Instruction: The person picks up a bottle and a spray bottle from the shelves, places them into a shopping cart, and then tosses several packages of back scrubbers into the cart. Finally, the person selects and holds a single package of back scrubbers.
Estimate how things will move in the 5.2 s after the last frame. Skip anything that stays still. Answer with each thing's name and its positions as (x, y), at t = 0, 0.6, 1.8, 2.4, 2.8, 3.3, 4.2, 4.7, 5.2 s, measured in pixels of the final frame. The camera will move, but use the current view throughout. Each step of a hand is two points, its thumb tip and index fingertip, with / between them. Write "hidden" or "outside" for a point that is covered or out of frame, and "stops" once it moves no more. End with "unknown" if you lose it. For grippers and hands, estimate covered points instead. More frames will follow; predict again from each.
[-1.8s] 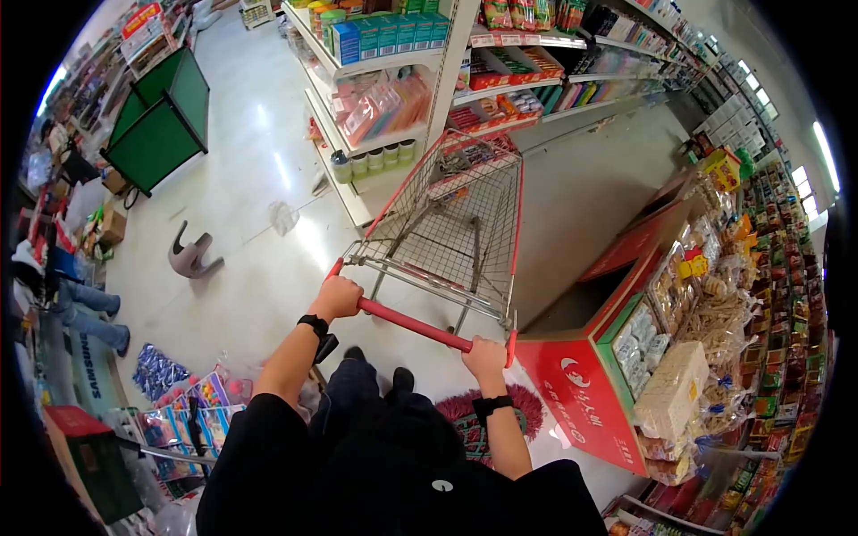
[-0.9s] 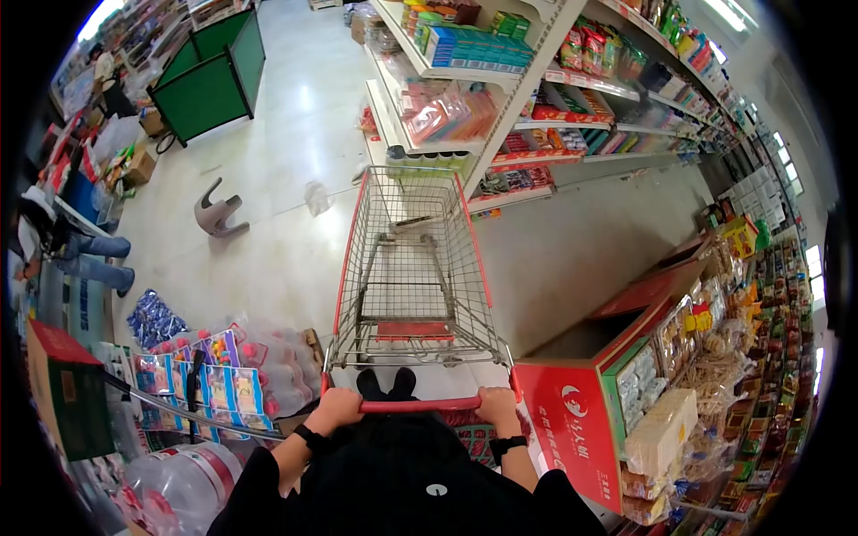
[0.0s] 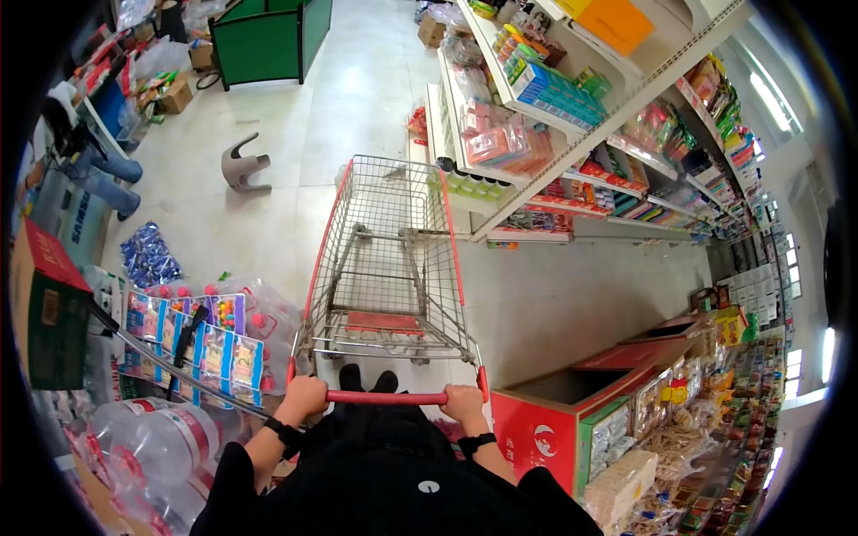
wire shopping cart with red handle: (386, 265) (364, 260) (363, 102) (357, 45) (362, 23) (367, 4) outside outside outside
left hand: (323, 401)/(318, 397) (317, 403)/(309, 398) (302, 174)/(296, 175) (312, 88)/(308, 90) (320, 56)/(317, 58) (333, 28)/(329, 31) (341, 1)/(339, 3) outside outside
right hand: (443, 398)/(449, 397) (437, 385)/(442, 384) (401, 177)/(407, 173) (390, 92)/(394, 92) (389, 58)/(391, 57) (390, 32)/(393, 32) (387, 6)/(389, 7) outside outside

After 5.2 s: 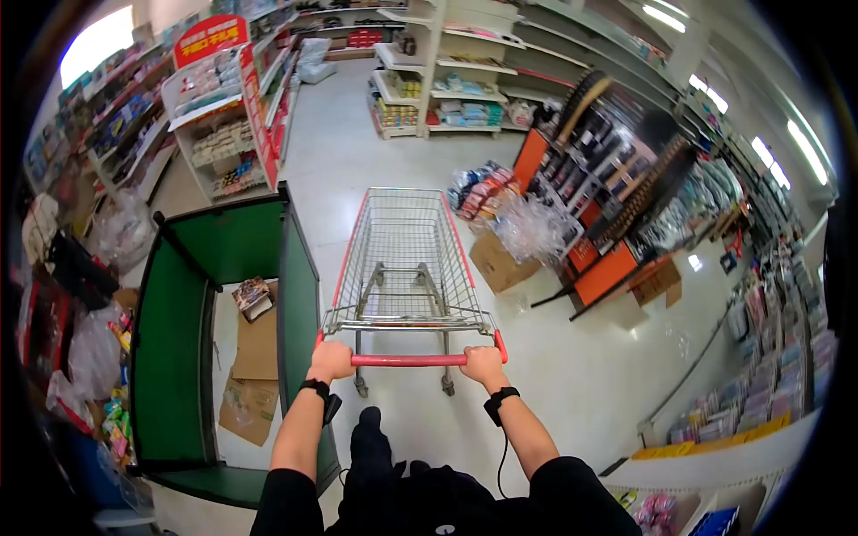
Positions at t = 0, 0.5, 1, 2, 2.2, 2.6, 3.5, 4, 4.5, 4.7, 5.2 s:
wire shopping cart with red handle: (408, 271) (388, 181) (389, 131) (412, 87) (417, 83) (425, 74) (467, 72) (491, 73) (512, 76) (522, 78) (548, 85)
left hand: (350, 364)/(344, 362) (332, 250)/(329, 249) (348, 180)/(343, 183) (362, 105)/(360, 106) (369, 98)/(368, 100) (381, 84)/(379, 85) (425, 75)/(425, 76) (451, 73)/(451, 74) (476, 74)/(476, 75) (488, 73)/(487, 74) (516, 79)/(514, 80)
right hand: (462, 361)/(469, 360) (428, 260)/(435, 262) (425, 182)/(430, 183) (409, 117)/(412, 119) (414, 112)/(417, 113) (412, 99)/(415, 101) (445, 86)/(446, 89) (471, 87)/(473, 90) (491, 86)/(493, 89) (502, 89)/(503, 92) (532, 93)/(532, 95)

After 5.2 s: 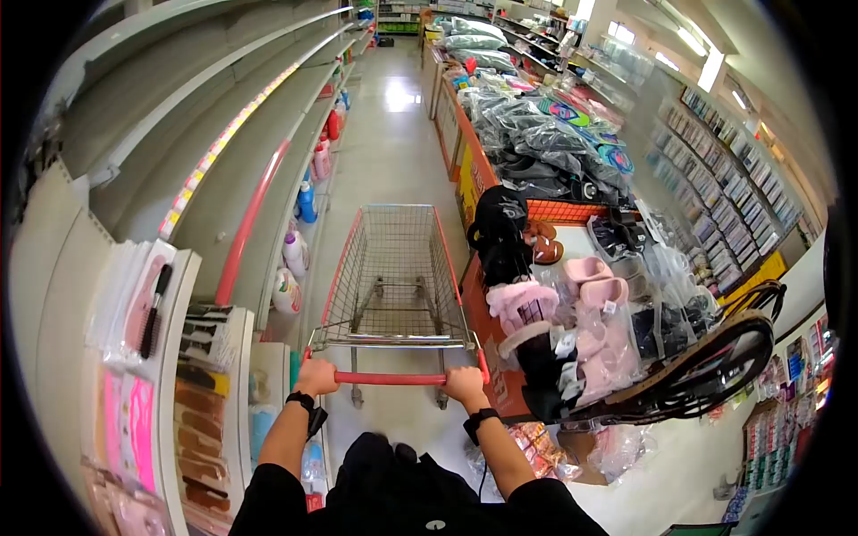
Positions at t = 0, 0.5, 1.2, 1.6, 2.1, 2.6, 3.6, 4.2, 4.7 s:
wire shopping cart with red handle: (395, 285) (391, 202) (401, 141) (400, 119) (401, 95) (403, 79) (390, 61) stops
left hand: (334, 380)/(328, 380) (337, 273)/(332, 273) (350, 186)/(346, 187) (362, 154)/(358, 155) (372, 120)/(369, 122) (378, 99)/(375, 99) (379, 73)/(377, 73) (378, 61)/(377, 61) (378, 57)/(377, 57)
right hand: (446, 380)/(451, 380) (432, 279)/(435, 279) (424, 187)/(427, 190) (423, 158)/(428, 158) (423, 122)/(427, 122) (422, 100)/(425, 99) (414, 72)/(415, 71) (407, 60)/(409, 60) (406, 57)/(408, 56)

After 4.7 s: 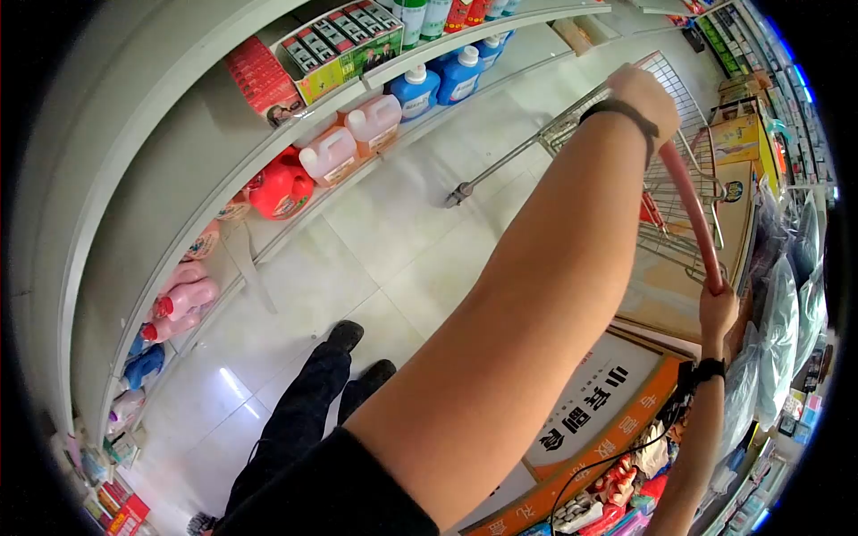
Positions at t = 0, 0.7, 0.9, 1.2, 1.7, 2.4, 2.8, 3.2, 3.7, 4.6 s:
wire shopping cart with red handle: (653, 177) (635, 157) (634, 160) (630, 171) (623, 193) (602, 193) (588, 185) (606, 194) (583, 206) (541, 260)
red multipack of boxes with a woman's picture: (264, 80) (264, 80) (264, 80) (264, 80) (264, 80) (264, 80) (264, 80) (264, 80) (262, 74) (210, 192)
left hand: (642, 136)/(641, 124) (648, 136)/(644, 129) (642, 138)/(644, 130) (634, 148)/(637, 139) (626, 180)/(627, 166) (574, 251)/(575, 242) (558, 273)/(558, 269) (416, 240)/(413, 203) (262, 84)/(283, 93) (164, 211)/(173, 216)
right hand: (709, 279)/(716, 279) (712, 273)/(719, 273) (710, 275)/(718, 276) (708, 284)/(715, 284) (696, 313)/(704, 311) (661, 384)/(674, 370) (665, 391)/(679, 379) (660, 390)/(671, 385) (628, 415)/(637, 428) (560, 492)/(564, 510)

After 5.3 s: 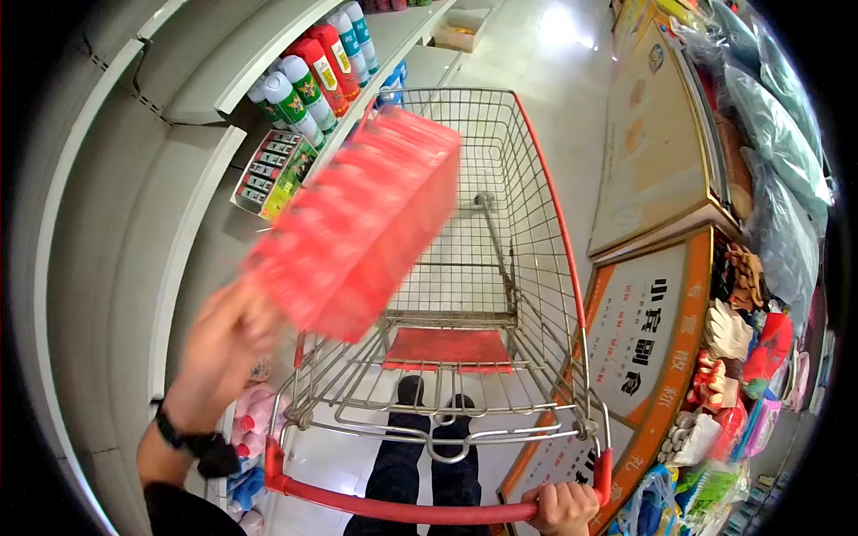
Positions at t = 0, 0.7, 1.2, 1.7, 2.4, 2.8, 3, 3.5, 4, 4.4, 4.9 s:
wire shopping cart with red handle: (445, 275) (449, 270) (428, 262) (426, 258) (440, 268) (465, 280) (473, 291) (462, 307) (476, 302) (471, 308) (457, 297)
red multipack of boxes with a woman's picture: (355, 225) (428, 273) stops
green and yellow display box of small packs: (275, 176) (275, 176) (275, 176) (266, 191) (232, 286) (255, 394) (251, 450) (172, 517) (495, 410) (497, 379) (522, 299)
left hand: (247, 283)/(242, 320) (379, 217)/(383, 233) (260, 229)/(256, 202) (263, 231)/(255, 228) (220, 322)/(215, 325) (219, 432)/(214, 437) (216, 477)/(211, 480) unknown
right hand: (542, 485)/(551, 504) (551, 472)/(558, 493) (545, 478)/(554, 491) (550, 469)/(563, 481) (551, 484)/(564, 499) (552, 488)/(563, 496) (551, 490)/(562, 496) (554, 491)/(561, 494) (554, 491)/(561, 493) (551, 495)/(559, 499) (552, 496)/(561, 500)

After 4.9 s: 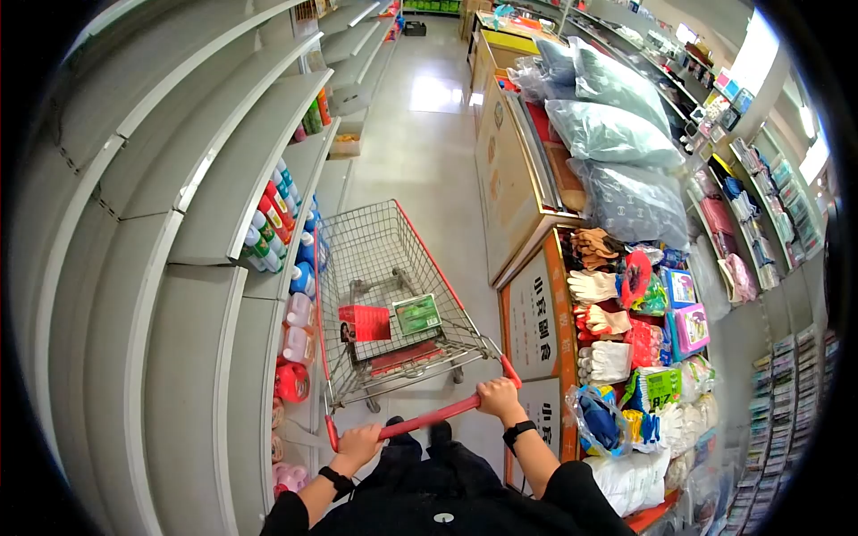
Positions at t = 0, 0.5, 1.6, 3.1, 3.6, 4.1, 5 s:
wire shopping cart with red handle: (389, 308) (385, 268) (426, 120) (415, 49) (409, 37) (403, 41) (400, 41)
left hand: (385, 445)/(378, 433) (358, 391)/(358, 382) (391, 170)/(390, 167) (405, 69)/(404, 68) (403, 49)/(399, 43) (322, 6)/(314, 4) outside
right hand: (480, 396)/(485, 395) (464, 372)/(470, 372) (467, 179)/(472, 179) (448, 72)/(450, 71) (439, 59)/(442, 58) (428, 51)/(431, 51) (424, 50)/(427, 51)

